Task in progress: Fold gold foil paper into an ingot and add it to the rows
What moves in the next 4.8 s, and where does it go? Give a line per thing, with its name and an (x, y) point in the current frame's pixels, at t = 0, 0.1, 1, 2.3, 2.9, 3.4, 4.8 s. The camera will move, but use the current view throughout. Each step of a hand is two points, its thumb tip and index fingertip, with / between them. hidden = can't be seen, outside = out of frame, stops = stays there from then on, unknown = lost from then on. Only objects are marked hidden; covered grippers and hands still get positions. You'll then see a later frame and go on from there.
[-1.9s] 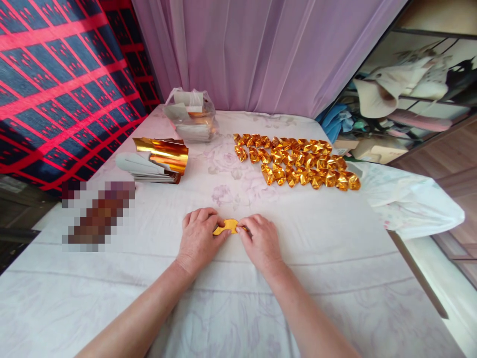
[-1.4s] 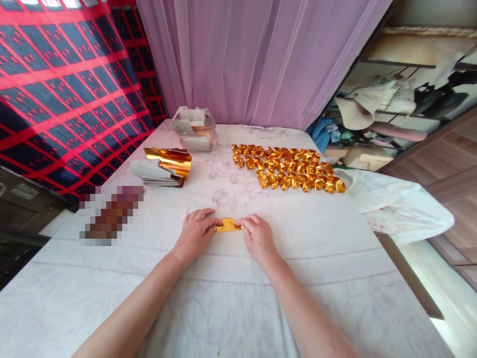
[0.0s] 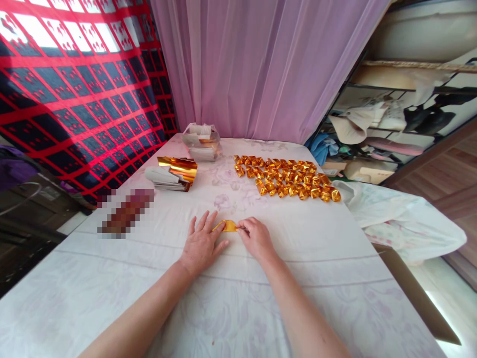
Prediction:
gold foil ingot: (230, 226) (230, 227) (226, 227) (240, 206) (239, 203) (240, 204) (240, 208)
left hand: (227, 241)/(225, 225) (225, 240)/(223, 224) (217, 231)/(220, 227) (230, 205)/(231, 209) (229, 204)/(229, 203) (230, 204)/(230, 204) (229, 206)/(231, 208)
right hand: (240, 229)/(235, 228) (240, 230)/(235, 227) (236, 234)/(232, 224) (250, 204)/(245, 206) (250, 205)/(244, 201) (250, 206)/(244, 202) (250, 207)/(245, 206)

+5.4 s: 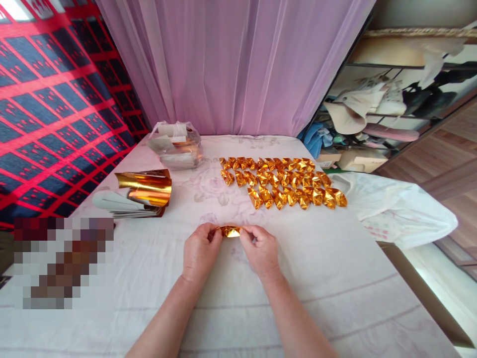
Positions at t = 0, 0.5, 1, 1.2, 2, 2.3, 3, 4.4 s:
left hand: (217, 232)/(219, 234) (220, 230)/(219, 236) (218, 229)/(218, 234) (218, 229)/(218, 235) (219, 231)/(219, 236) (219, 232)/(220, 237) (220, 232)/(222, 237) (215, 227)/(219, 223)
right hand: (244, 231)/(237, 233) (243, 229)/(238, 229) (243, 231)/(238, 235) (245, 231)/(240, 237) (245, 229)/(238, 230) (245, 228)/(239, 231) (246, 229)/(240, 232) (240, 235)/(241, 244)

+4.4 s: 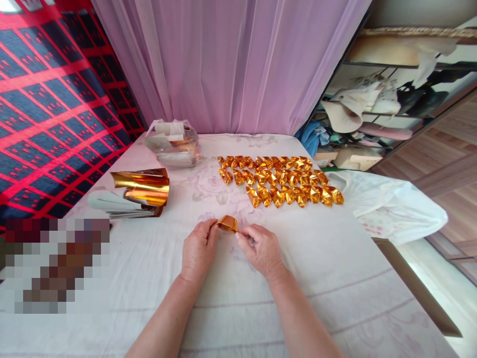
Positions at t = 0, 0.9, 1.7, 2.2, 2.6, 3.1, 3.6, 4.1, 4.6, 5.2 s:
gold foil ingot: (228, 224) (230, 220) (230, 222) (236, 202) (241, 198) stops
left hand: (214, 226)/(218, 222) (228, 235)/(223, 232) (216, 230)/(217, 227) (224, 194)/(226, 193) (227, 193)/(228, 191) (238, 204)/(238, 205) (241, 203)/(241, 207) (212, 209)/(213, 214) (176, 209)/(177, 201) (152, 200)/(156, 209)
right hand: (239, 233)/(240, 241) (246, 226)/(246, 238) (246, 225)/(241, 220) (263, 215)/(252, 221) stops

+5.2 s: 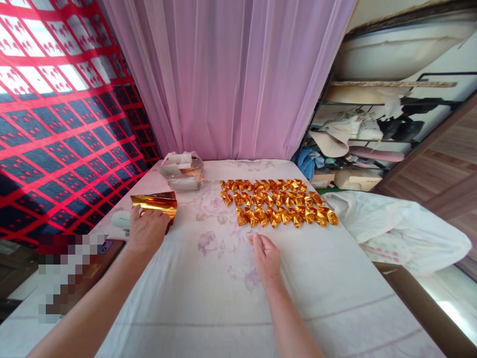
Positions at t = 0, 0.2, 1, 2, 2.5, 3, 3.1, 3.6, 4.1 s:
gold foil sheet with white back: (155, 202) (155, 202) (181, 214) (221, 266) (225, 265) (222, 272) (221, 272) (219, 267) (221, 260)
gold foil sheet: hidden hidden (168, 214) (182, 217) stops
left hand: (163, 219)/(165, 227) (166, 217)/(168, 224) (190, 229)/(197, 226) (207, 256)/(203, 255) (208, 256)/(203, 258) (209, 278)/(211, 267) (204, 276)/(206, 267) (198, 294)/(205, 267) (206, 276)/(212, 275)
right hand: (255, 234)/(248, 240) (255, 234)/(248, 240) (253, 235)/(245, 239) (244, 244)/(235, 230) (237, 256)/(228, 243) (236, 249)/(238, 228) (237, 246)/(239, 227) (231, 261)/(221, 260) (229, 272)/(222, 262)

